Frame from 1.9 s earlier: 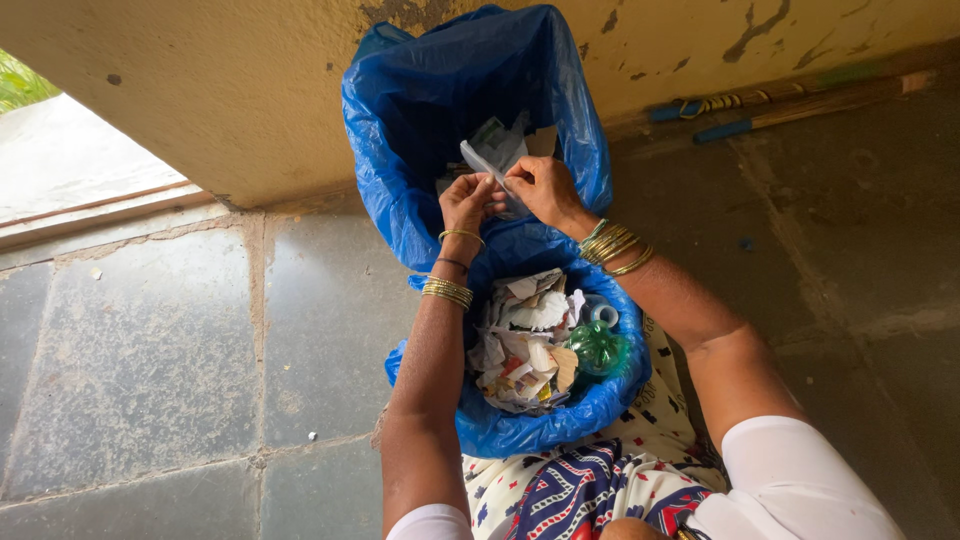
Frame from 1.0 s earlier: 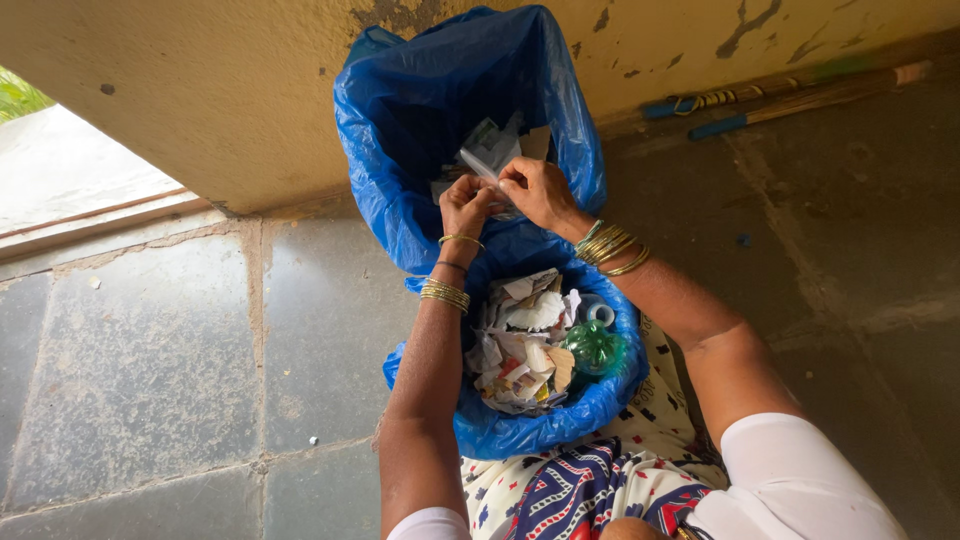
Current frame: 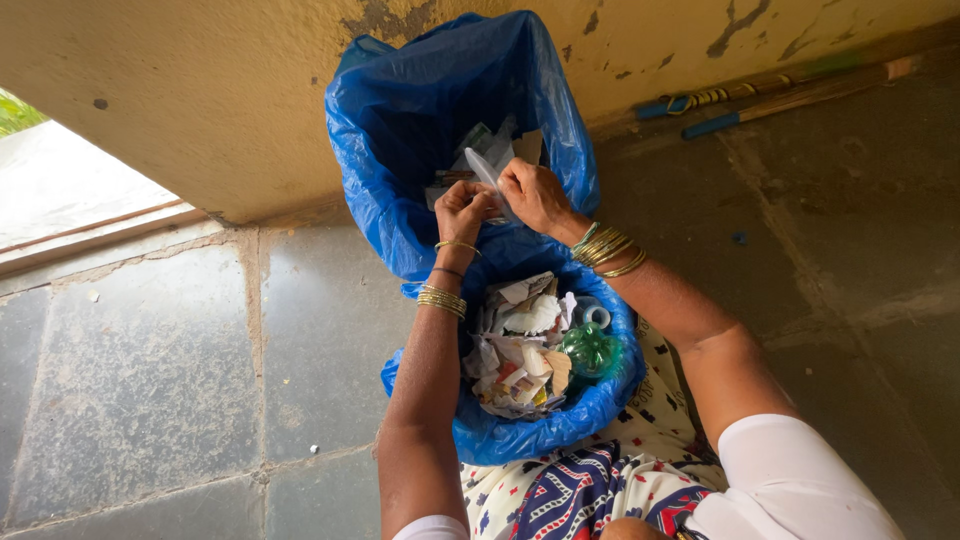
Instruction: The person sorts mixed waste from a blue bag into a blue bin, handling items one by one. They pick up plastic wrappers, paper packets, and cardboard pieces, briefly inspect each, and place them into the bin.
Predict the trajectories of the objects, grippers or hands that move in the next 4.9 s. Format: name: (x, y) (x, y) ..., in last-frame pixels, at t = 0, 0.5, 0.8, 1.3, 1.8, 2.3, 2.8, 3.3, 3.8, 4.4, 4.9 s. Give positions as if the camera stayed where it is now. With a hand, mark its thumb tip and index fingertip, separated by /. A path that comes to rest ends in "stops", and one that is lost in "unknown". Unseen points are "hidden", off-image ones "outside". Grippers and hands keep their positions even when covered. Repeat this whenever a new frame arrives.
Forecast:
clear plastic wrapper: (486, 175) (480, 178) (489, 186) (479, 174) (488, 171) (502, 187) (491, 196) (496, 196) (504, 194) (506, 189) (459, 177)
left hand: (489, 189)/(490, 190) (492, 190)/(488, 195) (467, 192)/(464, 197) (472, 186)/(470, 190) (469, 184)/(467, 175) (491, 187)/(480, 174) (455, 177)/(453, 179) (483, 183)/(477, 181) (483, 188)/(481, 189) (469, 185)/(468, 190) (460, 188)/(436, 162)
right hand: (501, 179)/(508, 184) (501, 180)/(505, 183) (517, 168)/(523, 174) (509, 170)/(509, 173) (511, 169)/(498, 146) (503, 188)/(500, 146) (505, 182)/(505, 155) (493, 175)/(496, 173) (497, 181)/(500, 174) (520, 163)/(521, 167) (490, 234)/(487, 231)

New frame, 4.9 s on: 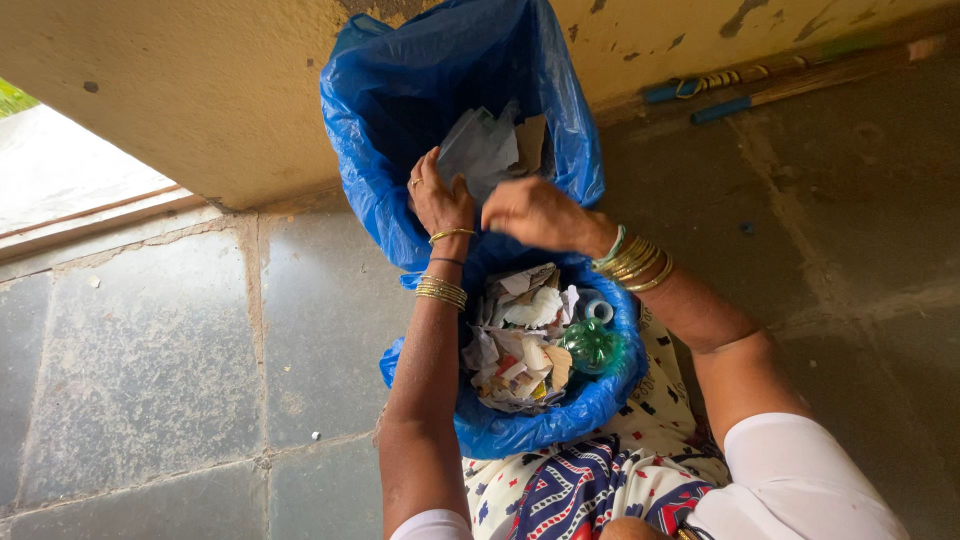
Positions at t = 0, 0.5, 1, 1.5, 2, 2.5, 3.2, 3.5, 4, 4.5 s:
white and orange printed carton piece: hidden hidden (498, 197) (484, 150) (504, 151) (502, 135) (513, 171) (513, 171) (513, 171) hidden
white paper scrap: hidden hidden (502, 230) (484, 186) (465, 172) (464, 178) (468, 190) (468, 190) (468, 190) hidden
crumpled silver foil wrapper: (533, 307) (533, 307) (533, 307) (533, 307) (533, 307) (533, 307) (533, 307) (528, 315) (488, 281) (465, 157)
cardboard scraps with yellow and white label: hidden hidden hidden hidden hidden hidden hidden hidden (517, 268) (484, 210)
left hand: (460, 178)/(436, 152) (438, 190)/(424, 164) (446, 174)/(460, 170) (478, 178)/(482, 172) (461, 189)/(450, 164) (454, 201)/(448, 166) (452, 185)/(433, 164) (453, 183)/(444, 167) (458, 181)/(456, 169) (412, 172)/(455, 168)
right hand: (490, 225)/(487, 222) (523, 290)/(495, 280) (503, 201)/(497, 194) (493, 154)/(498, 155) (519, 143)/(507, 150) (533, 151)/(506, 133) (484, 228)/(493, 222) (531, 340)/(505, 300) (514, 248)/(501, 247) (502, 164)/(497, 157)

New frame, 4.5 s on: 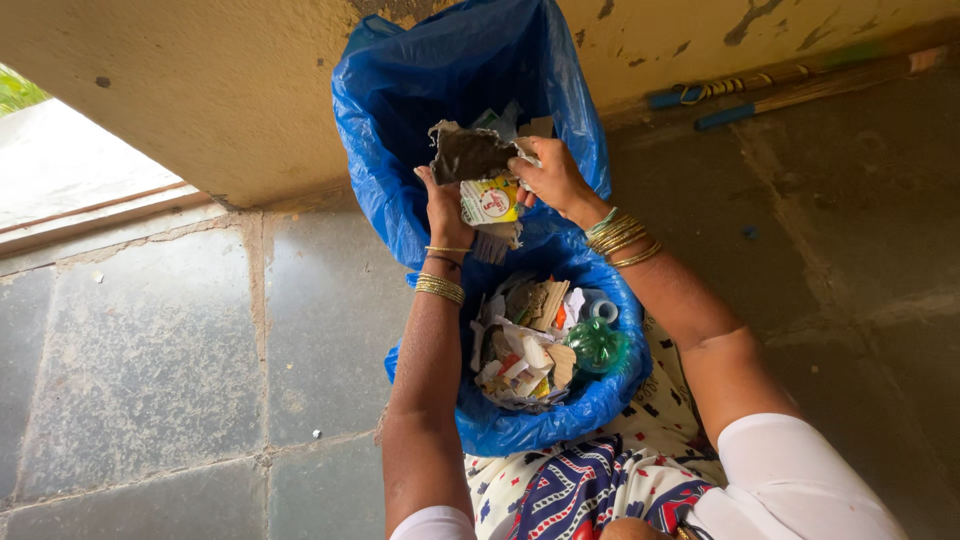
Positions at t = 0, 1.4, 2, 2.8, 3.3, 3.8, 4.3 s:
crumpled silver foil wrapper: (474, 153) (492, 137) (499, 123) hidden hidden hidden hidden
cardboard scraps with yellow and white label: (490, 207) (505, 202) (504, 200) (504, 197) (498, 192) (510, 187) (492, 183)
left hand: (419, 167)/(462, 165) (477, 174)/(490, 173) (490, 178)/(494, 177) (496, 179)/(496, 174) (481, 179)/(475, 165) (496, 179)/(479, 150) (478, 181)/(448, 161)
right hand: (510, 161)/(505, 155) (518, 157)/(527, 155) (533, 133)/(546, 101) (511, 166)/(502, 137) (523, 175)/(500, 163) (525, 160)/(520, 154) (521, 183)/(494, 148)

